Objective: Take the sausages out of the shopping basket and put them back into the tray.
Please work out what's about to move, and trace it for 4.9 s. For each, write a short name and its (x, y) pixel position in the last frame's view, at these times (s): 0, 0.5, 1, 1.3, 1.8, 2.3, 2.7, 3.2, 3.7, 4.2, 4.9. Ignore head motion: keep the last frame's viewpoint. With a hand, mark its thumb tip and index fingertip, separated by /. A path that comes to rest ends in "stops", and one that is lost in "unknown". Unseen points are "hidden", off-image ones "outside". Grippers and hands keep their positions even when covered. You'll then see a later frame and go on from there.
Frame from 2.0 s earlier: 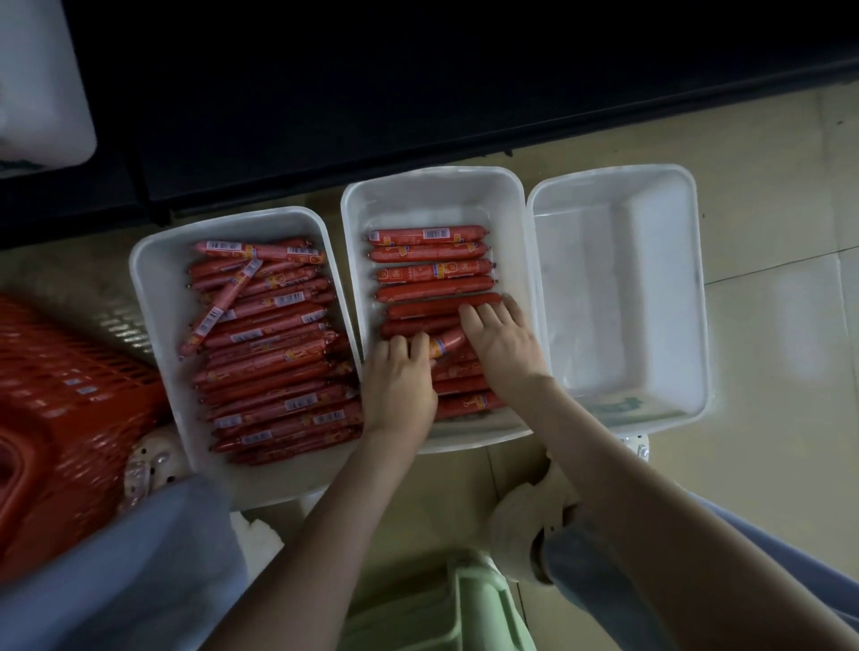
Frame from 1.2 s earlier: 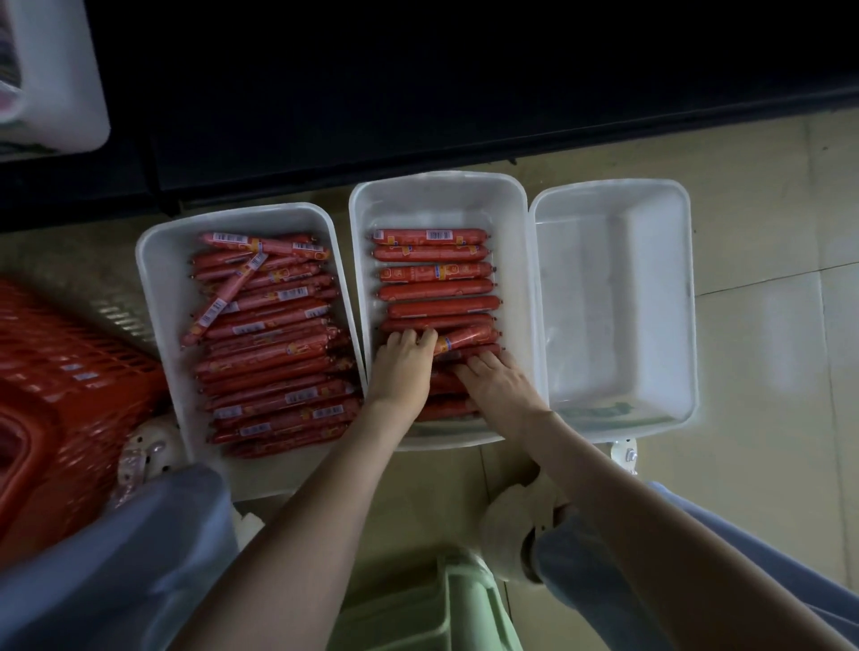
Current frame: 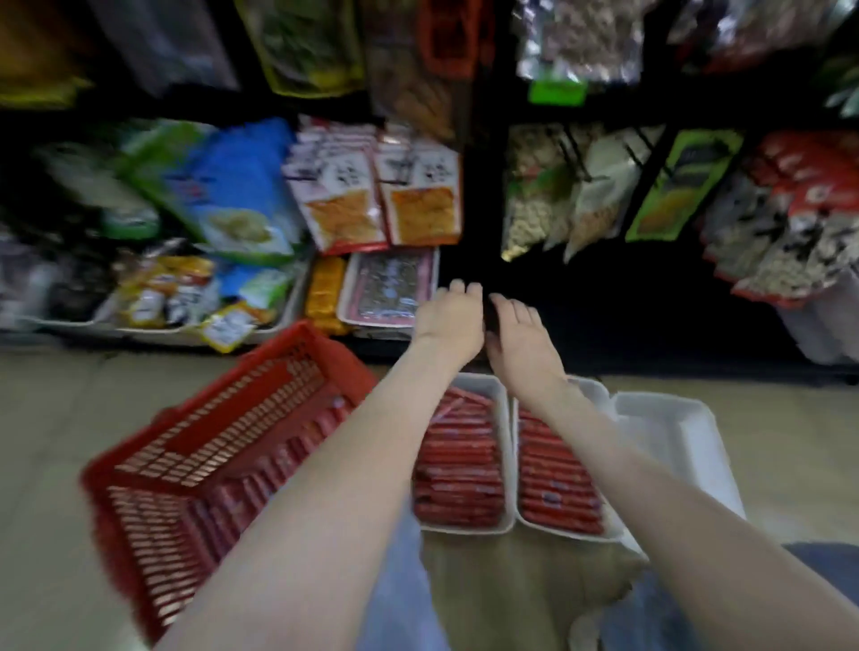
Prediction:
bunch of three red sausages: hidden hidden (286, 471) (294, 478) (277, 477) (329, 393) (494, 373) (572, 470) (565, 473) (555, 460) (555, 458)
left hand: (474, 309)/(471, 288) (196, 480)/(188, 449) (283, 499)/(243, 485) (267, 492)/(226, 493) (256, 494)/(242, 488) (333, 404)/(321, 379) (476, 386)/(479, 375) (510, 451)/(526, 423) (528, 465)/(525, 436) (526, 455)/(519, 423) (525, 454)/(518, 424)
right hand: (491, 337)/(496, 298) (238, 426)/(218, 394) (280, 496)/(297, 452) (280, 492)/(301, 470) (264, 496)/(266, 490) (323, 395)/(318, 391) (489, 377)/(486, 373) (557, 469)/(550, 469) (548, 473)/(540, 441) (558, 465)/(541, 440) (548, 466)/(548, 442)

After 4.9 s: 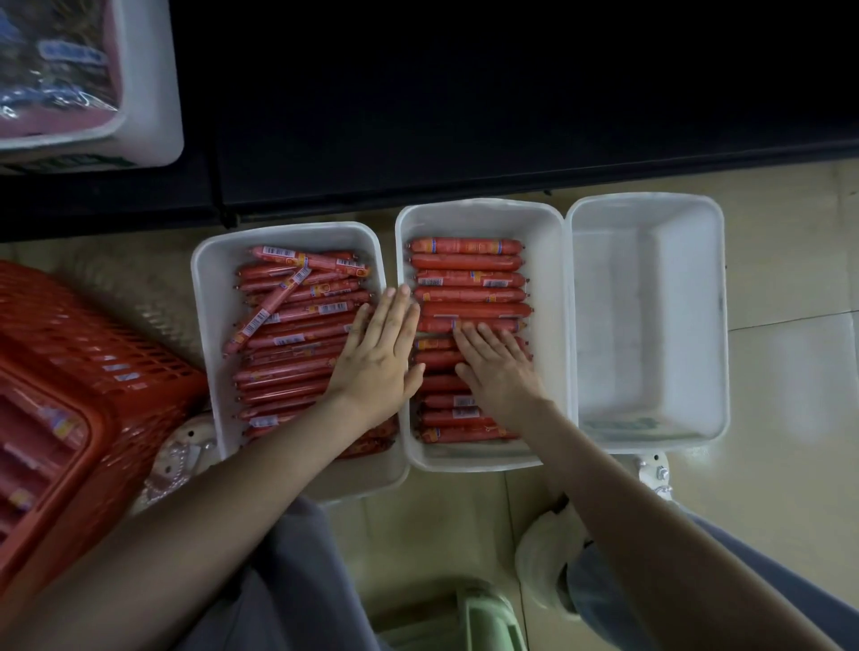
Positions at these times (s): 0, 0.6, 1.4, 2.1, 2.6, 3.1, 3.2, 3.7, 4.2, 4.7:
pair of red sausages: hidden hidden outside outside outside outside outside (351, 329) (380, 328) (402, 354)
pair of red sausages: hidden hidden outside outside outside outside (66, 322) (456, 307) (469, 309) (469, 298)
left hand: (419, 358)/(406, 303) (350, 315)/(346, 256) outside outside outside outside (17, 360)/(32, 316) (368, 332)/(367, 313) (399, 334)/(398, 319) (422, 364)/(417, 356)
right hand: (458, 360)/(460, 317) (419, 339)/(413, 265) outside outside outside outside (46, 259)/(22, 278) (448, 310)/(449, 281) (443, 342)/(455, 288) (466, 348)/(468, 323)

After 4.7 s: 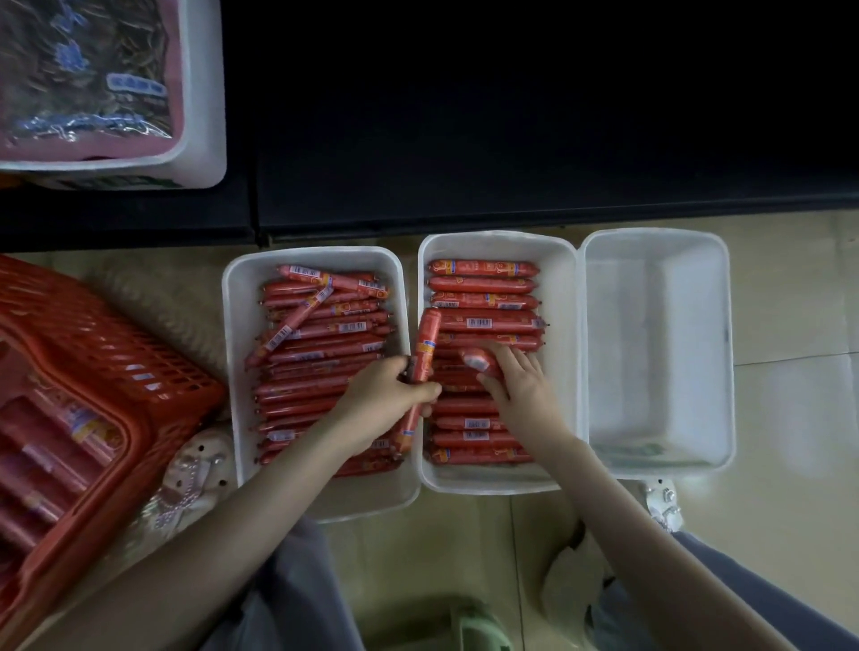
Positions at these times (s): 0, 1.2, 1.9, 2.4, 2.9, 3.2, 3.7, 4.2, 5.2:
pair of red sausages: (420, 377) (480, 361) hidden hidden hidden hidden hidden hidden hidden
pair of red sausages: hidden hidden hidden outside outside outside (61, 331) (482, 362) hidden
left hand: (440, 388)/(435, 380) (387, 372)/(397, 339) outside outside outside outside (78, 314)/(58, 265) (439, 393)/(465, 344) outside
right hand: (481, 373)/(483, 349) (484, 410)/(476, 345) outside (60, 480)/(13, 500) outside outside (100, 392)/(53, 296) (506, 444)/(469, 367) outside

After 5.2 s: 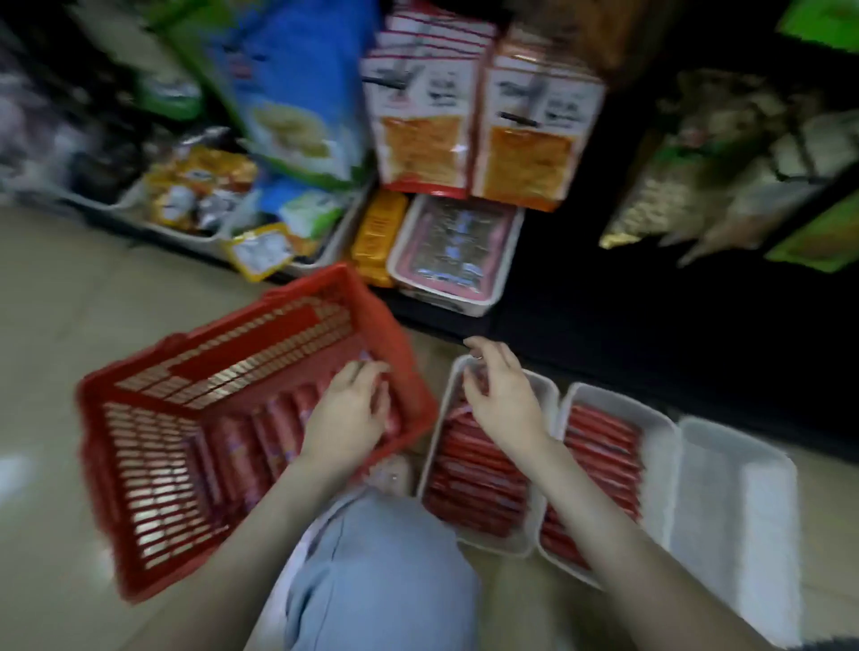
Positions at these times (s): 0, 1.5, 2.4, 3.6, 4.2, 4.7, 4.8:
small bunch of red sausages: (215, 470) (209, 453) (266, 418) (675, 530) (597, 498) (619, 472) hidden
left hand: (385, 386)/(385, 371) (127, 491)/(127, 463) (214, 443)/(205, 431) (653, 536)/(644, 487) (571, 524)/(582, 495) (583, 473)/(597, 433) (577, 436)/(586, 392)
right hand: (468, 371)/(465, 342) (228, 459)/(195, 462) (268, 422)/(266, 420) (697, 555)/(711, 523) (615, 586)/(617, 527) (623, 497)/(625, 464) (615, 462)/(621, 430)

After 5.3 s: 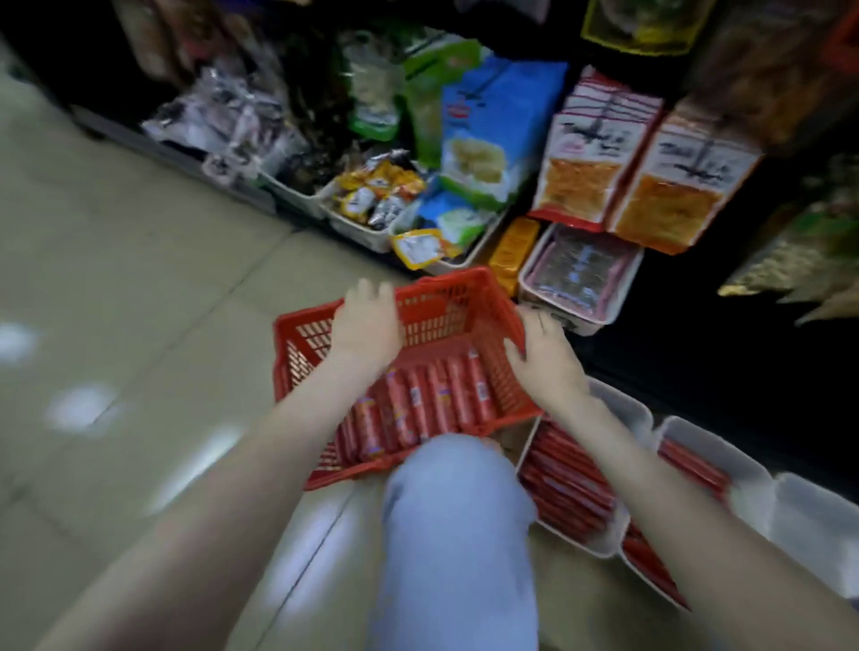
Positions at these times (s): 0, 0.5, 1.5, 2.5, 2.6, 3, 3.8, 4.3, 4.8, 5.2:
pair of red sausages: hidden (337, 397) (337, 397) (337, 397) (337, 397) (337, 397) (340, 401) (349, 404) (373, 354) (523, 309)
left hand: (386, 324)/(376, 299) (363, 428)/(349, 409) (377, 422)/(358, 399) (365, 421)/(331, 412) (363, 422)/(329, 413) (364, 411)/(354, 400) (372, 411)/(334, 420) (364, 409)/(345, 410) (382, 377)/(379, 383) (524, 338)/(510, 311)
right hand: (502, 341)/(509, 309) (413, 385)/(388, 350) (407, 387)/(409, 376) (405, 410)/(375, 391) (404, 408)/(372, 388) (395, 406)/(362, 392) (395, 415)/(371, 399) (401, 412)/(376, 399) (395, 378)/(386, 376) (540, 350)/(516, 305)

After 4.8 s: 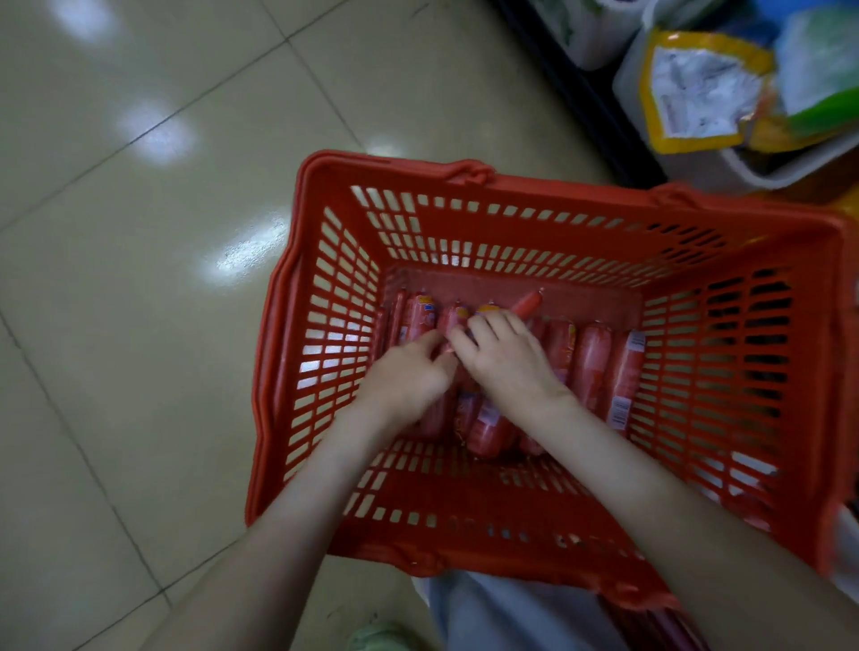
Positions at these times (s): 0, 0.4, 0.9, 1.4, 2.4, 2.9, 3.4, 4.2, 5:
pair of red sausages: (476, 336) outside hidden outside outside outside outside hidden hidden
left hand: (468, 355)/(458, 346) outside unknown
right hand: (489, 355)/(474, 337) outside unknown

